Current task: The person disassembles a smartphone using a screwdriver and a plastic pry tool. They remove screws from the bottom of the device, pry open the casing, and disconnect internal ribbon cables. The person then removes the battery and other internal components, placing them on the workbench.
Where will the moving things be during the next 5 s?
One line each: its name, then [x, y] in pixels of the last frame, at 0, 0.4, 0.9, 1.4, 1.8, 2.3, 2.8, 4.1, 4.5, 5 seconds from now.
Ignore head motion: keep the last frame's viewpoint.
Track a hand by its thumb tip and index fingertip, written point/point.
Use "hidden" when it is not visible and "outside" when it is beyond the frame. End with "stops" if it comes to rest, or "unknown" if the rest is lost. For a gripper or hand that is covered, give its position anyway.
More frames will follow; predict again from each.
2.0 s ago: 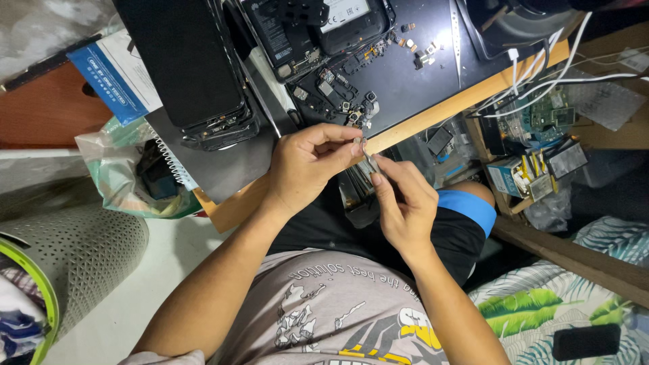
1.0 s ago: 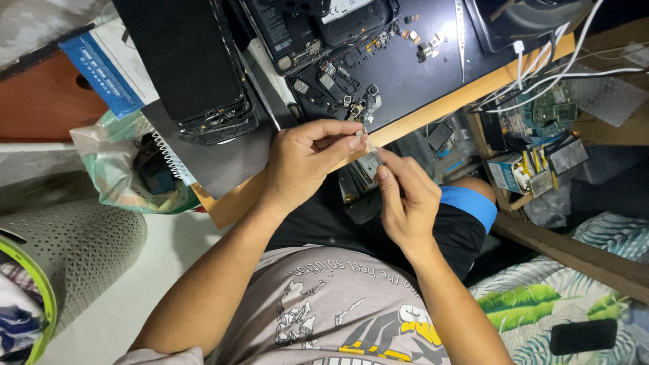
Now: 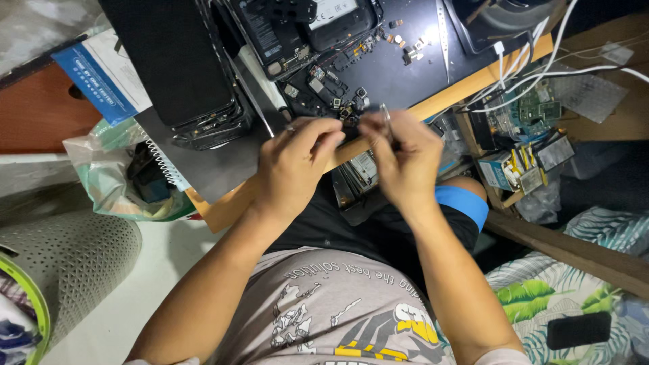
metal tweezers: [387, 124] [383, 99] [386, 101] [400, 103] [345, 122] [366, 109] [377, 88] [313, 149] [316, 143] [343, 80]
pile of small camera modules: [352, 104] [352, 104] [352, 104] [352, 104] [364, 92] [378, 70] [384, 46] stops
black plastic speaker bracket: [305, 100] [305, 100] [305, 100] [305, 100] [305, 100] [305, 100] [305, 100] [279, 162] [272, 169] [309, 91]
stack of black phone screens: [170, 56] [170, 56] [170, 56] [170, 56] [170, 56] [170, 56] [172, 31] [177, 42] [178, 37] [174, 36]
left hand: [338, 133]/[333, 123] [331, 146]/[327, 131] [344, 127]/[343, 105] [355, 115]/[356, 91] [323, 135]/[326, 117] [320, 143]/[323, 123] [219, 48]/outside [197, 24]/[140, 18] [198, 30]/[128, 8] [196, 26]/[129, 7]
right hand: [367, 129]/[370, 119] [380, 100]/[381, 84] [359, 123]/[380, 86] [374, 107]/[391, 87] [355, 128]/[346, 100] [378, 101]/[365, 79] [398, 79]/[377, 58] [293, 154]/[297, 162] [285, 156]/[294, 174] [327, 94]/[347, 98]

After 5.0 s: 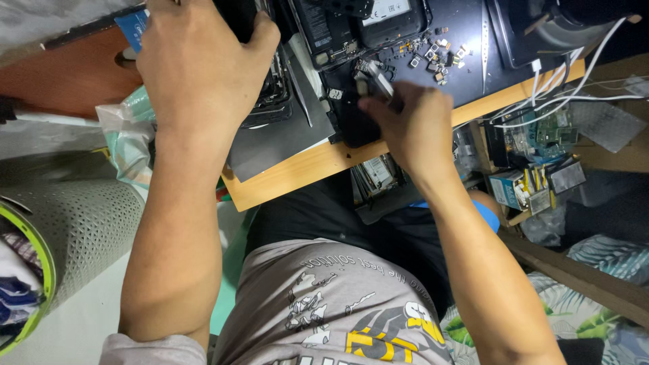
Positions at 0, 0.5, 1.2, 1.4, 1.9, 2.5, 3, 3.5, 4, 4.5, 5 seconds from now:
metal tweezers: [384, 86] [329, 168] [366, 143] [373, 132] [328, 125] [305, 83] [314, 78] stops
stack of black phone screens: [240, 22] [240, 25] [234, 20] [227, 18] [208, 16] [164, 32] [199, 18] [251, 21] [186, 20] [228, 10] [264, 10]
phone midframe with orange ribbon cable: hidden hidden hidden hidden hidden hidden hidden [279, 41] [261, 23] [363, 15] [390, 91]
left hand: [263, 16]/outside [265, 18]/outside [262, 19]/outside [263, 13]/outside outside outside [227, 27]/outside [274, 43]/outside [200, 10]/outside [258, 19]/outside [294, 35]/outside
right hand: [367, 97]/[384, 104] [341, 149]/[336, 134] [375, 117]/[379, 113] [374, 132]/[383, 106] [336, 144]/[333, 116] [325, 126]/[314, 89] [323, 112]/[309, 84] [287, 95]/[293, 73] [312, 72]/[306, 64] [404, 79]/[391, 67] [427, 144]/[418, 126]

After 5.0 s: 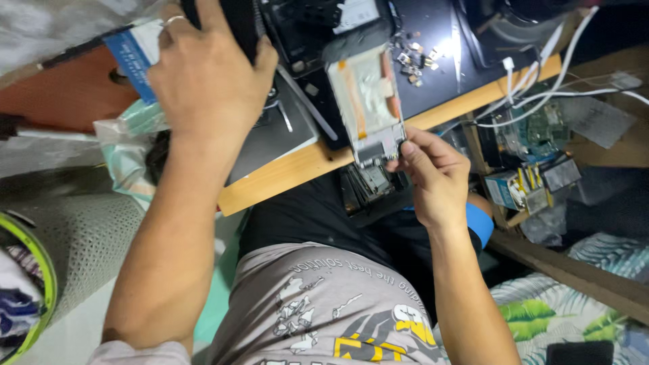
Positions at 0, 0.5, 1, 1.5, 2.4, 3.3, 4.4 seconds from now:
stack of black phone screens: [235, 28] [241, 41] [263, 56] stops
phone midframe with orange ribbon cable: [365, 96] [376, 136] [403, 183] [380, 196] [369, 148] [313, 135] [397, 141]
left hand: [267, 50]/outside [266, 54]/outside [333, 157]/[345, 145] [366, 159]/[410, 186] [342, 131]/[377, 126] [285, 98]/[339, 115] [376, 118]/[414, 136]
right hand: [406, 146]/[397, 129] [421, 168]/[415, 153] [456, 170]/[445, 160] [448, 205]/[451, 191] [443, 317]/[444, 326] outside [560, 316]/[561, 313]

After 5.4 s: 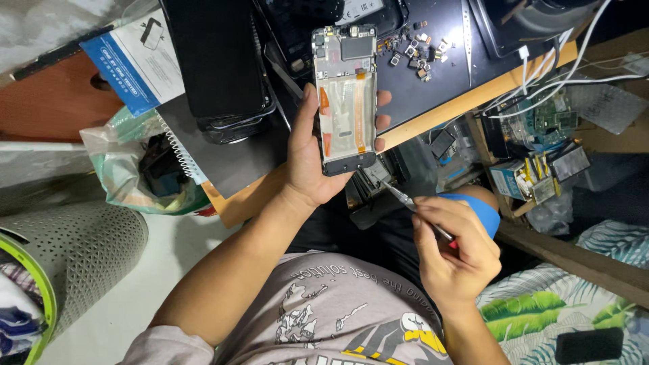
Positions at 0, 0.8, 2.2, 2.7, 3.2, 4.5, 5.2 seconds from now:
phone midframe with orange ribbon cable: [345, 100] [353, 134] [365, 155] [379, 159] [389, 160] [380, 157] [379, 136]
precision screwdriver with red cap: [422, 215] [429, 188] [416, 190] [407, 173] [402, 170] [424, 186] [425, 193]
left hand: [304, 87]/[363, 73] [319, 121]/[373, 113] [371, 170]/[370, 143] [382, 175]/[374, 120] [394, 193]/[381, 122] [364, 153]/[372, 151] [366, 132]/[359, 100]
right hand: [417, 214]/[425, 210] [426, 194]/[467, 166] [384, 199]/[388, 174] [390, 179]/[382, 166] [389, 175]/[377, 163] [398, 183]/[399, 167] [438, 170]/[417, 169]

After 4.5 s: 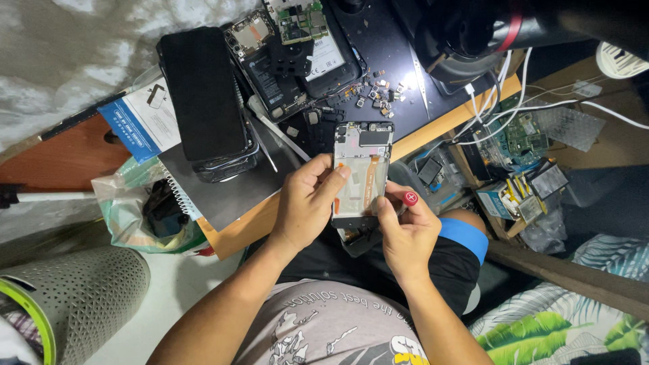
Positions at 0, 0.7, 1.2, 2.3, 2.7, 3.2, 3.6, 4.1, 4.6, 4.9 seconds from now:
phone midframe with orange ribbon cable: [362, 174] [361, 155] [365, 138] [386, 146] [377, 144] [329, 118] [321, 112] [328, 112] stops
precision screwdriver with red cap: [406, 203] [407, 210] [413, 200] [394, 210] [418, 199] [410, 210] [412, 222] [346, 210] [345, 209] [359, 207]
left hand: [346, 170]/[354, 169] [347, 151]/[341, 123] [352, 134]/[348, 102] [407, 163]/[379, 104] [371, 151]/[359, 109] [307, 117]/[346, 101] [286, 107]/[336, 95] [291, 109]/[342, 95] [299, 109]/[347, 96] [300, 111]/[345, 94]
right hand: [381, 200]/[382, 185] [418, 187]/[399, 186] [395, 191]/[388, 177] [391, 193]/[388, 187] [392, 193]/[394, 171] [395, 202]/[380, 195] [390, 217]/[411, 209] [342, 210]/[360, 217] [341, 206]/[355, 215] [347, 200]/[363, 200]

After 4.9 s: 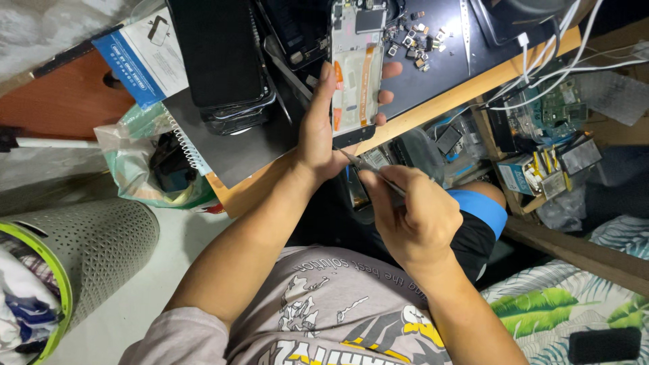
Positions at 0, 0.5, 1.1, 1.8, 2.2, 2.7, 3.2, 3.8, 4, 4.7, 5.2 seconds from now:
phone midframe with orange ribbon cable: [356, 71] [348, 74] [343, 72] [354, 65] [355, 61] [363, 58] [363, 59] [363, 63] [362, 63] [369, 65] [374, 66]
precision screwdriver with red cap: [381, 178] [375, 176] [369, 172] [397, 170] [403, 168] [396, 167] [388, 171] [406, 171] [412, 171] [392, 170] [378, 162]
left hand: [321, 66]/[373, 50] [314, 69]/[370, 59] [303, 67]/[367, 62] [322, 69]/[373, 58] [321, 71]/[375, 56] [324, 69]/[383, 57] [322, 67]/[386, 57] [319, 67]/[387, 57] [319, 68]/[387, 58] [329, 71]/[391, 65] [331, 72]/[394, 71]
right hand: [368, 171]/[386, 172] [368, 178]/[382, 170] [369, 175]/[376, 166] [385, 169]/[396, 157] [389, 167]/[403, 157] [387, 167]/[397, 157] [383, 169]/[389, 161] [396, 167]/[408, 164] [401, 166]/[415, 163] [382, 163]/[395, 160] [366, 177]/[375, 150]

